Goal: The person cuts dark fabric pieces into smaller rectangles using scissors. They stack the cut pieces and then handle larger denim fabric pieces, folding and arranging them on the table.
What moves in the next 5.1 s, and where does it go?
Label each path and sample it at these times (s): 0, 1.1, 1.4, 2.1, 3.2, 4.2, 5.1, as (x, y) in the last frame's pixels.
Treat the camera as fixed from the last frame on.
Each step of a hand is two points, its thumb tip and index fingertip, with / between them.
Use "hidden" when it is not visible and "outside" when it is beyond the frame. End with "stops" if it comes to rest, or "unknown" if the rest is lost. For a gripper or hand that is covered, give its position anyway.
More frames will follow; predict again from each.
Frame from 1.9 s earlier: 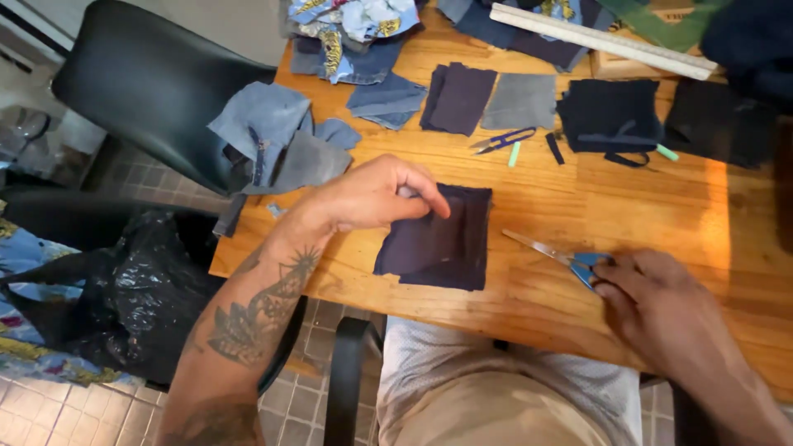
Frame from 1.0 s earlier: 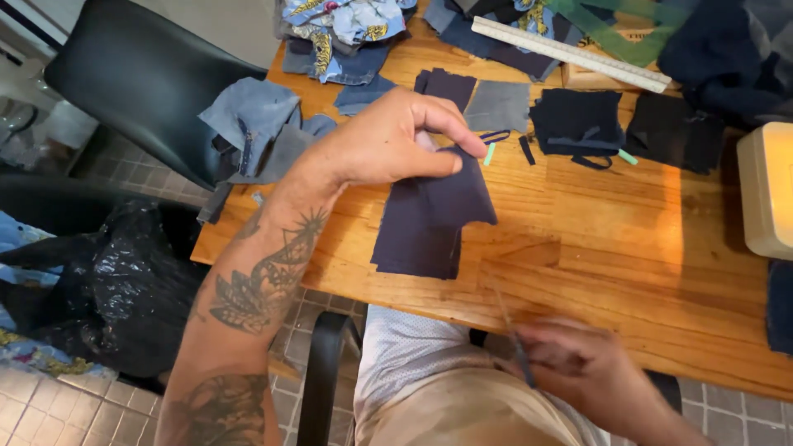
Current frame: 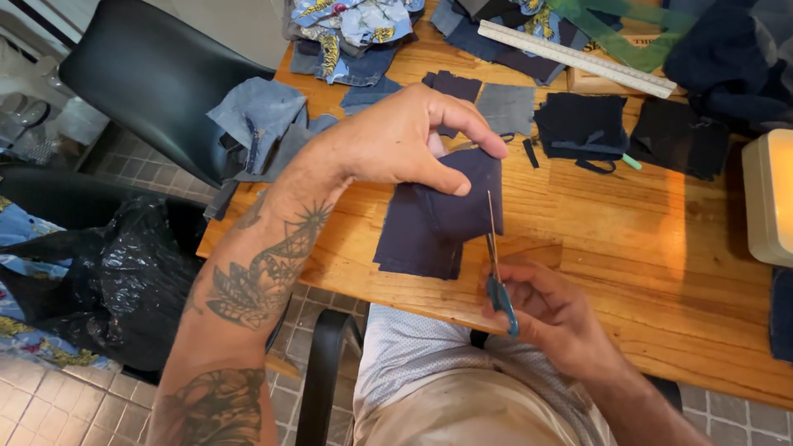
blue-handled scissors: (497, 275) (500, 273) (498, 269) (494, 270) (498, 244) (519, 175) (543, 127)
small dark purple fabric piece: (468, 198) (474, 197) (475, 202) (474, 198) (480, 199) (509, 168) (515, 184)
left hand: (469, 185)/(499, 160) (474, 200)/(509, 159) (473, 206)/(510, 166) (470, 200)/(510, 158) (477, 205)/(517, 164) (501, 159)/(537, 115) (480, 140)/(520, 103)
right hand: (503, 318)/(494, 274) (503, 320)/(495, 273) (504, 316)/(493, 269) (499, 320)/(489, 269) (503, 292)/(495, 247) (516, 232)/(512, 188) (560, 155)/(536, 130)

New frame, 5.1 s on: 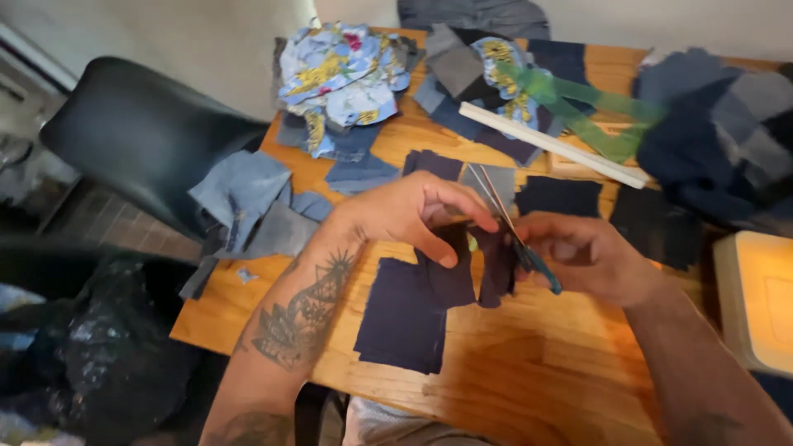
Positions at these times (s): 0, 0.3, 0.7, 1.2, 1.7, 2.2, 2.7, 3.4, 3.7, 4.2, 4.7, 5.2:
blue-handled scissors: (518, 242) (519, 279) (518, 279) (529, 261) (550, 317) (558, 339) (559, 354) (541, 365) (541, 367) (542, 374) (537, 365) (534, 362)
small dark purple fabric piece: (496, 266) (504, 303) (504, 303) (504, 303) (484, 277) (485, 289) (490, 291) (486, 310) (486, 312) (484, 312) (485, 309) (484, 306)
dark purple fabric scrap: (447, 273) (290, 273) hidden hidden hidden hidden hidden hidden hidden hidden hidden hidden
left hand: (456, 263)/(494, 230) (296, 265)/(304, 238) outside (358, 294)/(371, 284) (492, 259)/(505, 238) (505, 259)/(490, 267) (512, 266)/(484, 254) (510, 281)/(473, 262) (502, 303)/(505, 301) (502, 302)/(501, 300) (510, 307)/(506, 299) (510, 301)/(516, 294)
right hand: (535, 272)/(512, 242) (539, 312)/(520, 280) (538, 304)/(519, 280) (542, 315)/(518, 270) (560, 362)/(542, 313) (580, 381)/(549, 336) (596, 404)/(553, 350) (552, 405)/(532, 368) (555, 405)/(538, 368) (555, 411)/(540, 381) (544, 406)/(531, 371) (541, 404)/(529, 368)

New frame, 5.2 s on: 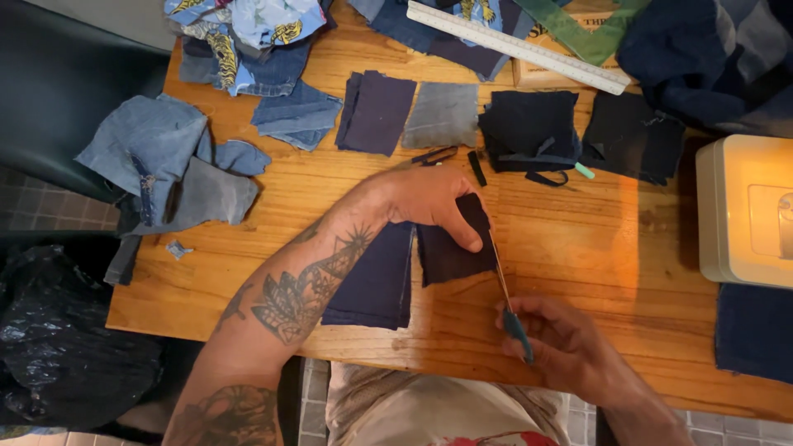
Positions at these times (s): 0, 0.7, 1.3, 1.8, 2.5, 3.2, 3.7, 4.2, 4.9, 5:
blue-handled scissors: (508, 304) (500, 293) (499, 288) (501, 288) (503, 283) (503, 283) (502, 280) (502, 280) (503, 275) (501, 273)
left hand: (479, 249)/(486, 238) (479, 252)/(487, 240) (480, 256)/(497, 239) (486, 246)/(488, 229) (489, 243)/(483, 230) (489, 241)/(483, 226) (491, 246)/(470, 224) (497, 236)/(449, 210) (498, 242)/(462, 231) (497, 242)/(464, 234)
right hand: (515, 346)/(503, 310) (512, 338)/(495, 302) (507, 329)/(496, 296) (508, 327)/(496, 295) (509, 322)/(496, 287) (506, 323)/(496, 290) (504, 322)/(498, 288) (504, 319)/(494, 287) (504, 319)/(500, 279) (504, 319)/(498, 278)

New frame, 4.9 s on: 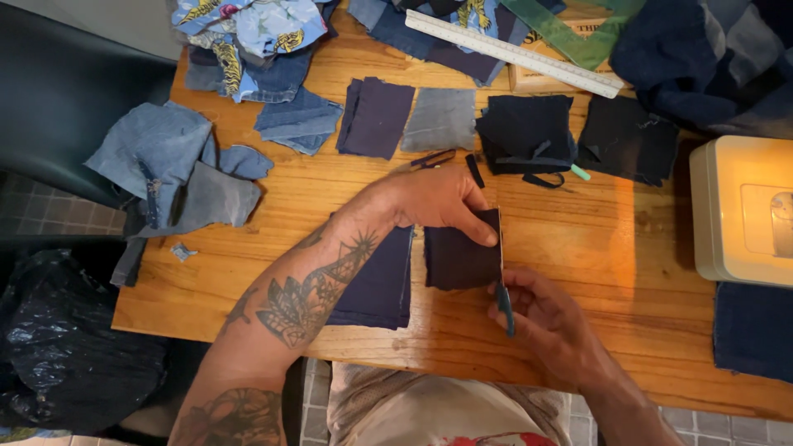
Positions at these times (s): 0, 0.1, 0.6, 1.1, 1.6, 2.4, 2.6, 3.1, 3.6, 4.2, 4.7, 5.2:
blue-handled scissors: (502, 275) (500, 273) (503, 271) (504, 272) (505, 271) (504, 266) (504, 266) (506, 264) (577, 240) (594, 243) stops
small dark purple fabric piece: (462, 251) (461, 251) (463, 253) (461, 254) (464, 247) (463, 250) (462, 248) (464, 249) (460, 255) (351, 234) (369, 256) (399, 244)
left hand: (496, 241)/(461, 231) (496, 241)/(463, 234) (497, 244)/(486, 244) (493, 248)/(492, 248) (499, 227)/(490, 230) (498, 235)/(488, 237) (498, 228)/(477, 230) (501, 232)/(487, 233) (490, 227)/(487, 227) (384, 198)/(388, 190) (392, 230)/(402, 217) (370, 227)/(365, 211)
right hand: (504, 318)/(499, 279) (503, 318)/(498, 278) (500, 315)/(499, 276) (501, 314)/(500, 278) (510, 312)/(505, 276) (504, 308)/(499, 270) (505, 308)/(501, 270) (505, 305)/(503, 268) (573, 277)/(582, 239) (444, 301)/(427, 282) (415, 298)/(413, 274) (424, 241)/(427, 235)

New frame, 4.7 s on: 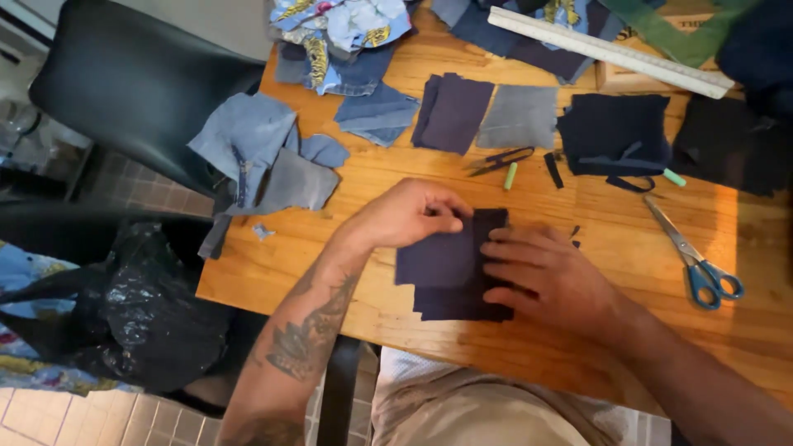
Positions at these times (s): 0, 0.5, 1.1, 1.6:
small dark purple fabric piece: (436, 253) (465, 244) (460, 256) (441, 167)
left hand: (462, 229)/(472, 216) (438, 225)/(432, 209) (440, 241)/(426, 218) (444, 136)/(450, 101)
right hand: (483, 298)/(483, 273) (491, 242)/(495, 237) (483, 259)/(507, 241) (445, 198)/(451, 172)

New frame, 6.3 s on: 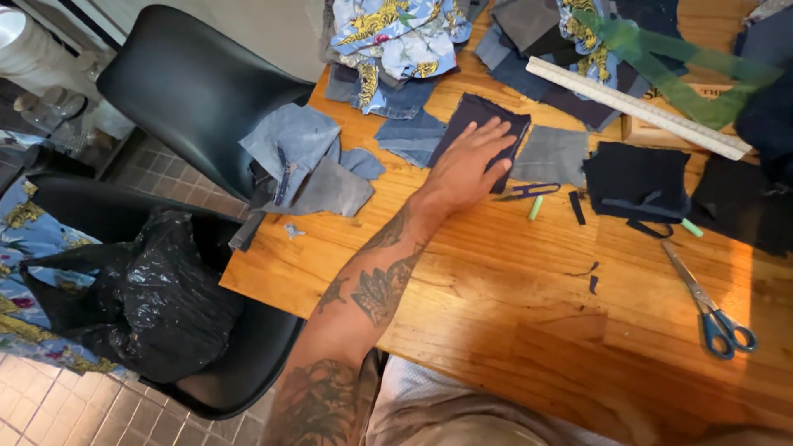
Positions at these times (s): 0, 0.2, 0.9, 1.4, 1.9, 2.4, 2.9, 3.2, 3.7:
light blue denim piece: (291, 145) (291, 145) (300, 140) (364, 176) (371, 181) (363, 157) (328, 158) (309, 182) (322, 186)
grey and black denim piece: (332, 188) (332, 188) (315, 190) (419, 272) (444, 275) (461, 290) (461, 291) (459, 288) (455, 285)
left hand: (508, 163)/(515, 135) (494, 160)/(495, 129) (278, 146)/(271, 140) (297, 154)/(293, 148) (377, 206)/(385, 184) (356, 185)/(358, 164) (287, 156)/(286, 148) (256, 161)/(279, 155) (268, 160)/(299, 158)

